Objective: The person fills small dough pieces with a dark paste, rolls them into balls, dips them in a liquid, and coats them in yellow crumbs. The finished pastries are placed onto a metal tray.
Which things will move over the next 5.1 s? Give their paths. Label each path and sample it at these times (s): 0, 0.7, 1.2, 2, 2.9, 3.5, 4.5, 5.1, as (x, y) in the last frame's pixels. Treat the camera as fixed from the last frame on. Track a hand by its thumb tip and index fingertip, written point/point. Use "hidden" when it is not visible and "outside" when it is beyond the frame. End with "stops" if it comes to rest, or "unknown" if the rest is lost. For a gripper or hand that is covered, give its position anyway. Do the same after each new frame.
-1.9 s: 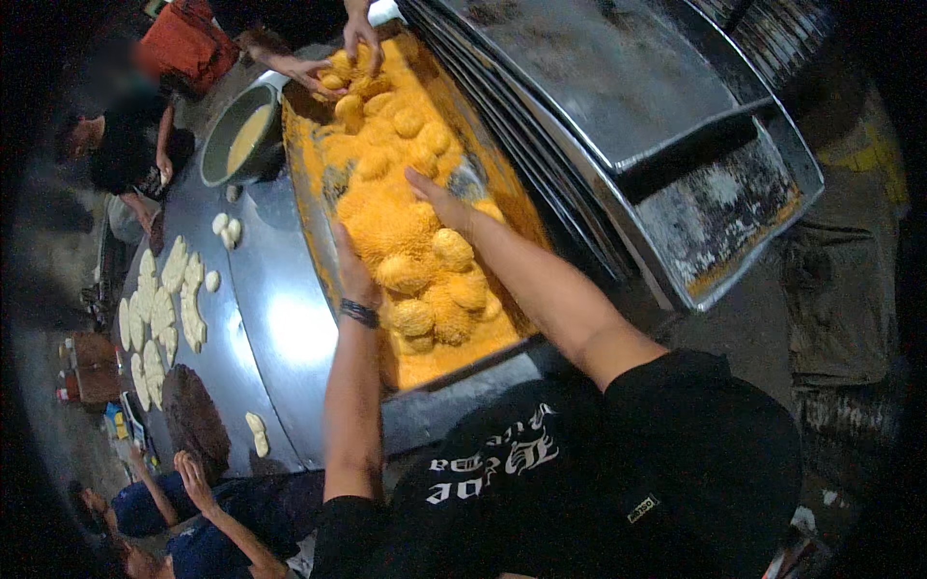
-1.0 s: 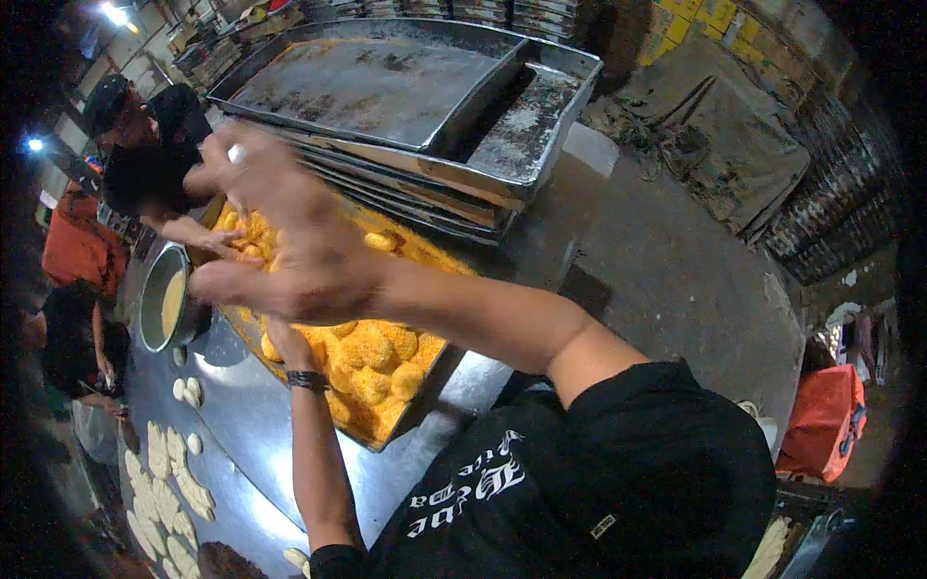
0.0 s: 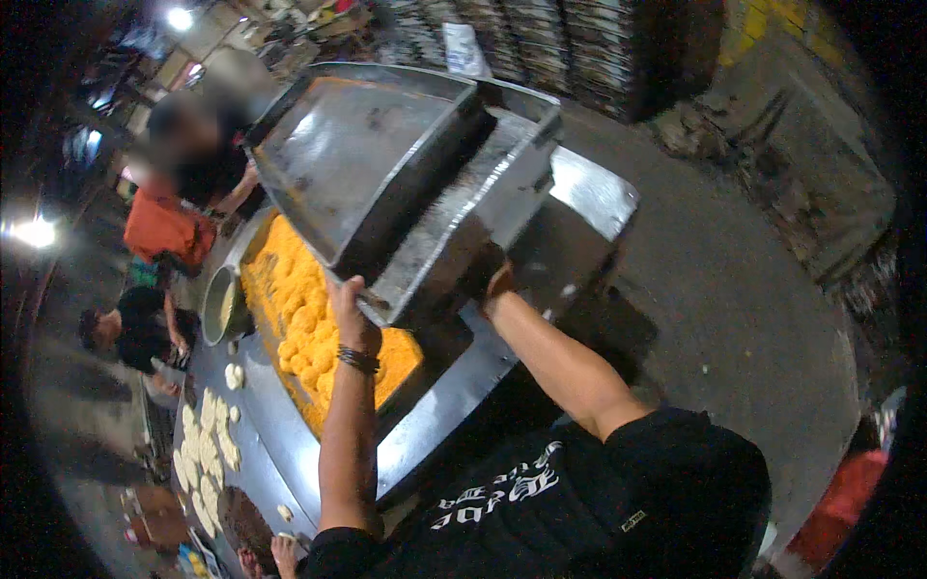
stack of metal baking trays: (403, 185) (441, 224) (470, 227) (335, 186) stops
yellow crumb-coated pastry: hidden hidden hidden hidden (296, 354) (241, 270) (269, 171) (269, 171)
yellow crumb-coated pastry: hidden hidden hidden hidden (307, 374) (326, 404) (307, 397) (239, 278)
left hand: (358, 281)/(346, 257) (509, 378)/(432, 352) (432, 382)/(377, 337) (318, 397)/(313, 389) (313, 376)/(307, 368) (332, 410)/(320, 400) (312, 397)/(304, 393) (250, 294)/(250, 284)
right hand: (472, 245)/(457, 246) (594, 330)/(567, 326) (733, 186)/(723, 157) (315, 349)/(318, 338) (315, 355)/(314, 336) (253, 261)/(262, 260) (258, 144)/(264, 131) (240, 270)/(247, 269)

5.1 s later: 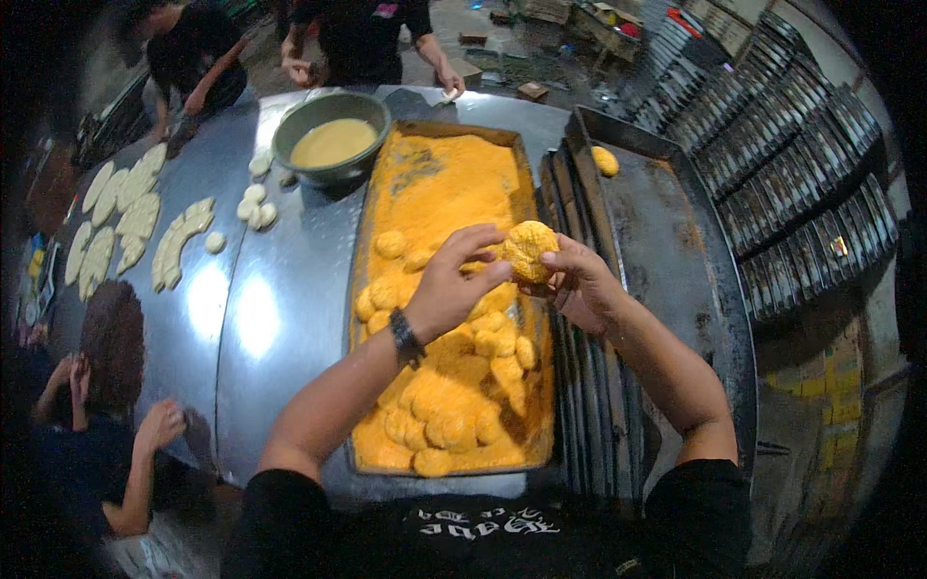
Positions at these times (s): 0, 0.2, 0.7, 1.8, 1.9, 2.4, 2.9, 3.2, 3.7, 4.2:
yellow crumb-coated pastry: (530, 252) (600, 210) (626, 164) (637, 169) stops
yellow crumb-coated pastry: hidden hidden hidden (467, 257) (465, 246) (588, 195) (657, 175) (672, 184) stops
yellow crumb-coated pastry: hidden hidden hidden (405, 261) (391, 250) (345, 326) (348, 340) (361, 332) (378, 329) (376, 326)
left hand: (499, 265)/(496, 241) (423, 274)/(414, 252) (374, 316)/(358, 292) (404, 263)/(395, 245) (394, 255)/(386, 238) (354, 326)/(341, 310) (357, 338)/(345, 321) (365, 336)/(353, 317) (375, 330)/(362, 310) (372, 326)/(359, 307)
right hand: (547, 252)/(528, 238) (613, 205)/(587, 196) (621, 174)/(631, 154) (468, 264)/(461, 238) (459, 255)/(458, 230) (597, 190)/(576, 180) (650, 184)/(666, 169) (664, 150)/(674, 138) (433, 259)/(438, 250) (411, 265)/(420, 245)

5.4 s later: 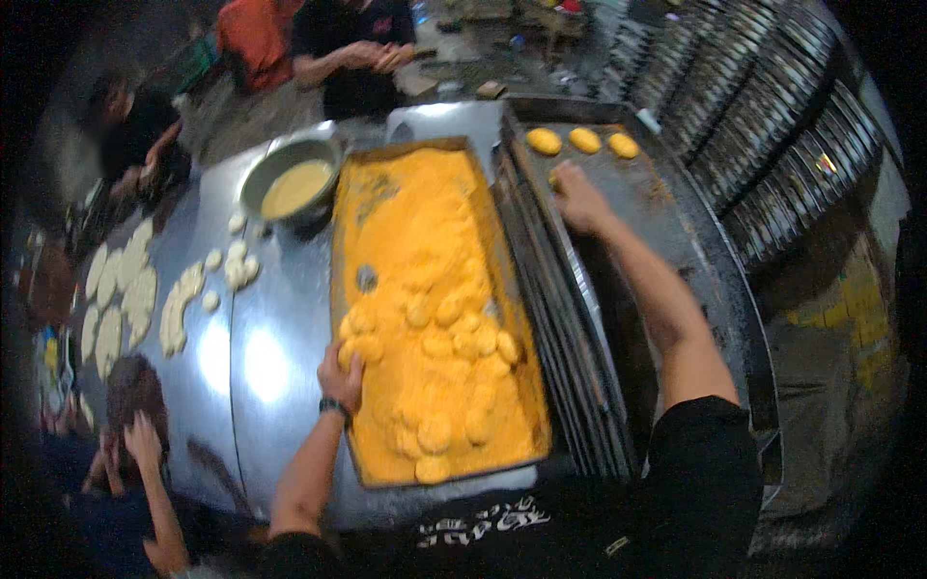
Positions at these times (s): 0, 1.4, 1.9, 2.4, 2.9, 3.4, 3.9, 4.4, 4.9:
yellow crumb-coated pastry: (352, 353) (610, 175) stops
yellow crumb-coated pastry: hidden hidden hidden (436, 257) (502, 246) (644, 183) (653, 187) stops
yellow crumb-coated pastry: hidden hidden hidden (378, 327) (393, 334) (350, 410) (409, 332) (571, 260) (594, 232)
left hand: (357, 352)/(347, 338) (369, 353)/(354, 334) (374, 311)/(359, 310) (382, 324)/(371, 313) (390, 332)/(393, 313) (344, 404)/(348, 394) (357, 320)/(411, 298) (374, 369)/(352, 345) (368, 363)/(354, 345)
right hand: (556, 191)/(567, 160) (607, 187)/(619, 162) (433, 265)/(406, 258) (427, 267)/(428, 252) (510, 235)/(491, 225) (639, 190)/(651, 166) (430, 311)/(433, 302) (571, 255)/(561, 237) (590, 245)/(601, 208)

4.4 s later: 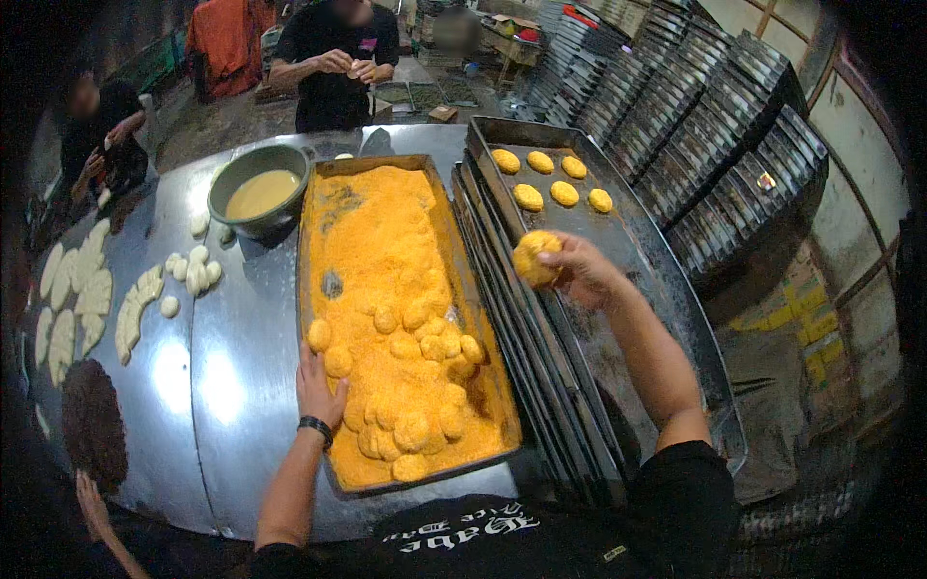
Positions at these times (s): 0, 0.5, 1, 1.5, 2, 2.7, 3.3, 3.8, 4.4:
yellow crumb-coated pastry: (539, 258) (551, 241) (558, 244) stops
yellow crumb-coated pastry: hidden hidden (396, 315) (479, 252) (576, 232) (588, 236) stops
yellow crumb-coated pastry: (319, 334) (319, 334) (309, 338) (298, 343) (303, 407) (499, 322) (615, 236) (620, 242) (620, 242)
yellow crumb-coated pastry: (472, 349) (472, 349) (472, 349) (472, 349) (472, 349) (472, 349) (472, 349) (472, 349) (471, 330)
left hand: (341, 373)/(318, 349) (335, 368)/(320, 349) (339, 334)/(324, 316) (302, 344)/(298, 330) (290, 399)/(303, 391) (393, 318)/(400, 302) (333, 374)/(321, 357) (342, 369)/(332, 354) (360, 372)/(349, 352)
right hand: (538, 255)/(527, 241) (547, 253)/(557, 221) (407, 325)/(388, 318) (482, 243)/(465, 236) (572, 242)/(577, 218) (504, 307)/(486, 303) (620, 236)/(631, 227) (563, 212)/(557, 198) (473, 344)/(470, 322)

